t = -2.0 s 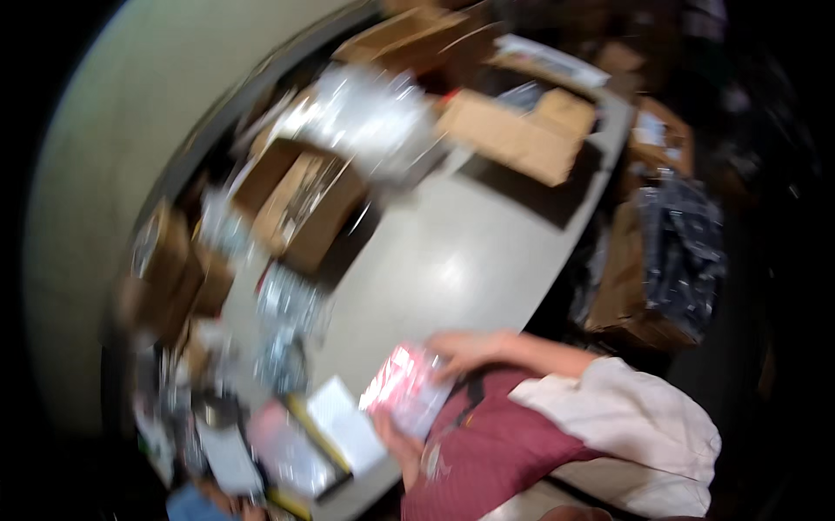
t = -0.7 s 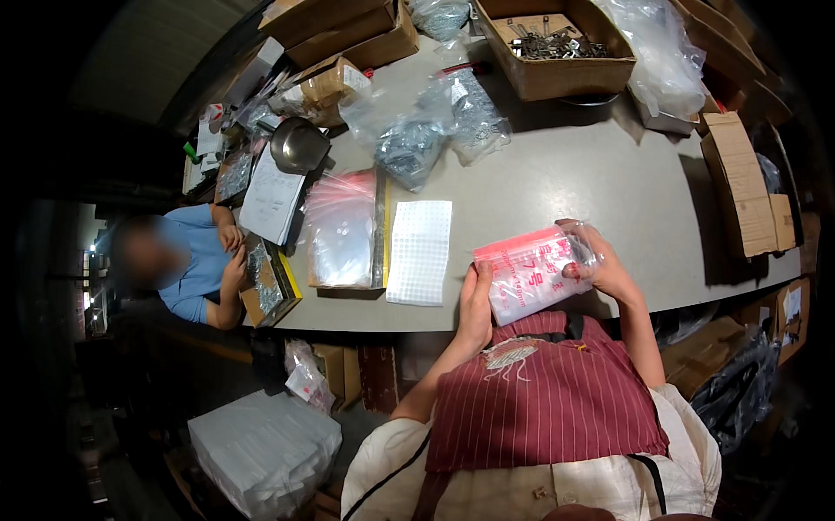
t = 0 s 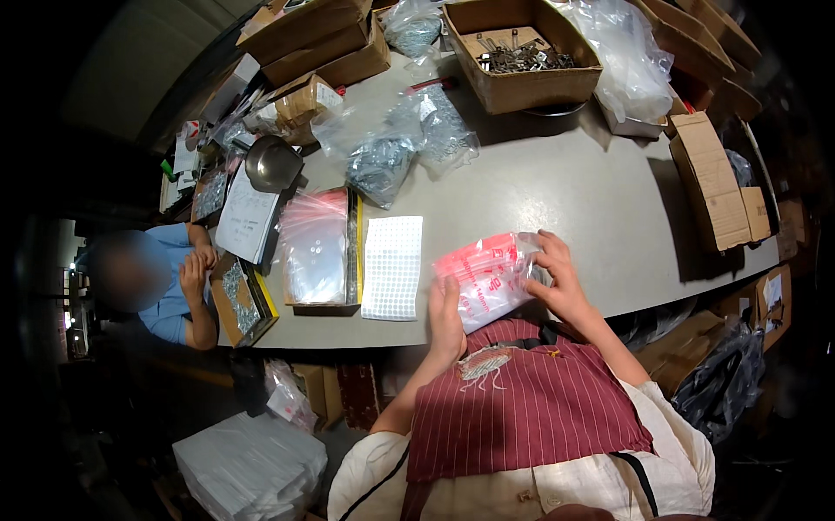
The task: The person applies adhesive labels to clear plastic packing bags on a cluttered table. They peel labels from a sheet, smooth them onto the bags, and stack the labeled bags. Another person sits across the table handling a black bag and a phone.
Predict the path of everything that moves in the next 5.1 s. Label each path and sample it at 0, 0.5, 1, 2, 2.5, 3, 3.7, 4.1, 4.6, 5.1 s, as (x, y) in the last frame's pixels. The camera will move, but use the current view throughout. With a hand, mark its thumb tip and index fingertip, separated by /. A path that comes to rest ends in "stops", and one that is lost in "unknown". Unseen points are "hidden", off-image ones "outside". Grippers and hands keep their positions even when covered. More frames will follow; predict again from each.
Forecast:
red-printed plastic package of zip bags: (485, 279) (477, 277) (480, 277) (466, 278) (476, 276) (489, 282) (502, 264) (490, 247) (480, 219) (456, 123)
thick stack of clear zip bags: hidden hidden hidden hidden hidden hidden (516, 259) (531, 235) (621, 162) (513, 217)
left hand: (449, 277)/(460, 265) (437, 281)/(449, 269) (429, 277)/(444, 264) (420, 279)/(442, 261) (423, 278)/(445, 261) (440, 278)/(457, 268) (469, 275)/(475, 269) (461, 258)/(465, 247) (458, 230)/(456, 216) (442, 170)/(481, 182)
right hand: (524, 284)/(526, 263) (519, 282)/(515, 251) (515, 283)/(516, 254) (501, 287)/(498, 254) (506, 284)/(496, 258) (508, 285)/(500, 261) (546, 271)/(544, 258) (559, 252)/(562, 240) (678, 151)/(668, 134) (551, 179)/(535, 178)

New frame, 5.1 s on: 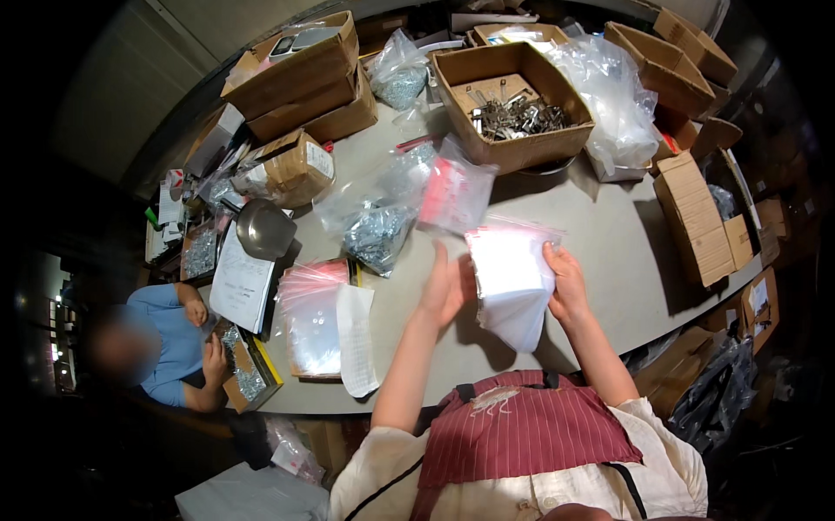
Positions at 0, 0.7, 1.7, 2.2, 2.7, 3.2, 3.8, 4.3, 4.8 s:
thick stack of clear zip bags: (513, 280) (446, 291) (459, 292) (456, 291) (457, 285) (445, 289) stops
white sheet of small adhesive labels: (356, 340) (356, 340) (356, 340) (356, 340) (383, 338) (502, 308) (507, 331) (513, 331) (502, 341)
left hand: (443, 240)/(479, 246) (465, 324)/(457, 300) (452, 325)/(447, 322) (498, 332)/(487, 311) (495, 322)/(489, 295) (465, 324)/(473, 305) (488, 323)/(476, 298) (493, 328)/(481, 303) (492, 325)/(485, 311)
right hand: (548, 241)/(532, 241) (460, 249)/(458, 236) (500, 240)/(496, 235) (475, 264)/(458, 241) (385, 326)/(386, 323) (532, 312)/(532, 280) (506, 326)/(492, 283) (520, 322)/(517, 300) (516, 321)/(521, 311)

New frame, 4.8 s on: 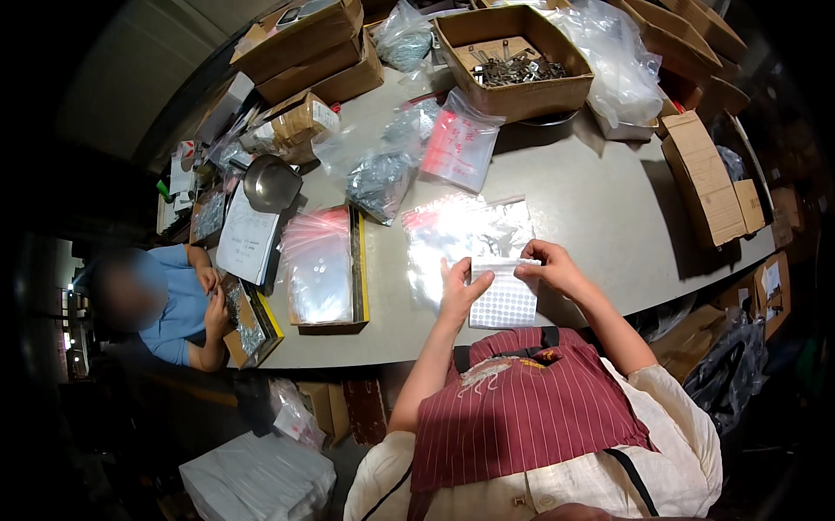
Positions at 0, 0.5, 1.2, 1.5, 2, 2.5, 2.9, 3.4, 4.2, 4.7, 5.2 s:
white sheet of small adhesive labels: (504, 293) (500, 297) (503, 299) (508, 297) (506, 296) (507, 295) (508, 296) (506, 296) (511, 303) (531, 320) (535, 325)
thin bunch of clear zip bags: hidden hidden hidden hidden hidden hidden hidden hidden (522, 231) (541, 240) (540, 255)
left hand: (493, 276)/(487, 263) (494, 271)/(486, 269) (497, 275)/(486, 265) (498, 266)/(489, 260) (496, 269)/(491, 261) (498, 264)/(497, 261) (502, 267)/(496, 259) (500, 268)/(495, 264) (508, 281)/(501, 279) (537, 300)/(536, 292) (537, 304)/(535, 297)
right hand: (518, 273)/(524, 264) (530, 269)/(523, 256) (534, 263)/(532, 254) (550, 235)/(551, 234) (520, 238)/(523, 233) (446, 227)/(438, 222) (466, 209)/(462, 199) (484, 196)/(496, 181) (544, 231)/(557, 232) (508, 246)/(497, 231) (562, 239)/(553, 220)

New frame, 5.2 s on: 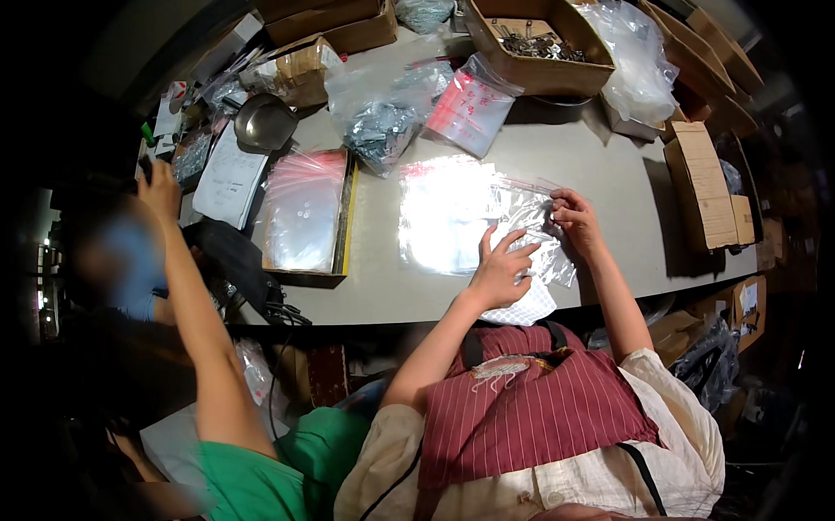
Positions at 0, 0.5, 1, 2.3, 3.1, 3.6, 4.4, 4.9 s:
thin bunch of clear zip bags: (536, 229) (553, 226) (539, 220) (547, 234) (556, 237) (542, 235) (546, 238) (541, 229)
right hand: (559, 216)/(552, 197) (486, 228)/(471, 209) (499, 177)/(509, 156) (581, 216)/(586, 199) (592, 217)/(589, 225) (558, 216)/(563, 189) (601, 215)/(607, 217) (565, 208)/(563, 193)

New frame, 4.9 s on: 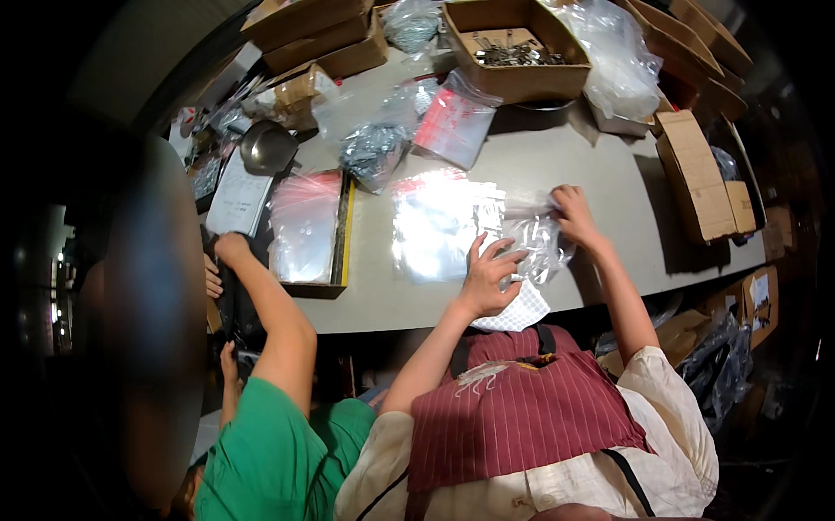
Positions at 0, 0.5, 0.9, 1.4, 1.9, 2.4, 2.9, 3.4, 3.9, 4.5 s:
white sheet of small adhesive labels: (515, 306) (514, 297) (518, 300) (524, 298) (514, 283) (505, 290) (509, 295) (520, 310) (519, 314) (518, 306)
thin bunch of clear zip bags: (532, 234) (401, 184) (303, 238) (304, 233) stops
thin bunch of clear zip bags: hidden hidden hidden hidden hidden hidden hidden (501, 228) (522, 232) (522, 232)
left hand: (518, 283)/(512, 280) (517, 274)/(517, 262) (525, 269)/(523, 245) (528, 265)/(522, 242) (508, 252)/(500, 249) (495, 262)/(492, 258) (496, 265)/(494, 261) (511, 286)/(510, 282) (511, 289)/(508, 287) (510, 281)/(509, 271)
right hand: (556, 213)/(553, 198) (410, 150)/(405, 131) (306, 206)/(287, 180) (340, 251)/(322, 236) (540, 263)/(539, 250) (521, 262)/(515, 247) (513, 262)/(508, 253) (506, 242)/(518, 234) (483, 232)/(485, 223) (532, 258)/(537, 245)

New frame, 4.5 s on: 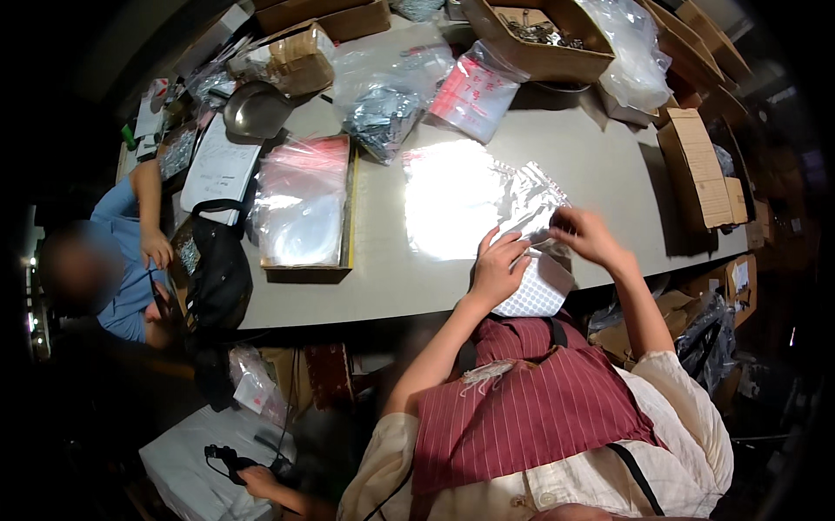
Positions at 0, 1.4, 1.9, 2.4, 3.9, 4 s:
white sheet of small adhesive labels: (536, 285) (543, 304) (548, 303) (536, 289) (495, 254) (497, 256)
thin bunch of clear zip bags: (535, 211) (535, 211) (544, 218) (537, 214) (406, 130) (388, 125)
left hand: (528, 259)/(527, 249) (540, 284)/(540, 277) (546, 280)/(548, 271) (525, 269)/(522, 261) (483, 231)/(481, 224) (485, 231)/(483, 220)
right hand: (552, 236)/(556, 223) (495, 209)/(499, 204) (593, 236)/(601, 228) (578, 224)/(587, 214) (431, 86)/(416, 64) (410, 90)/(395, 71)

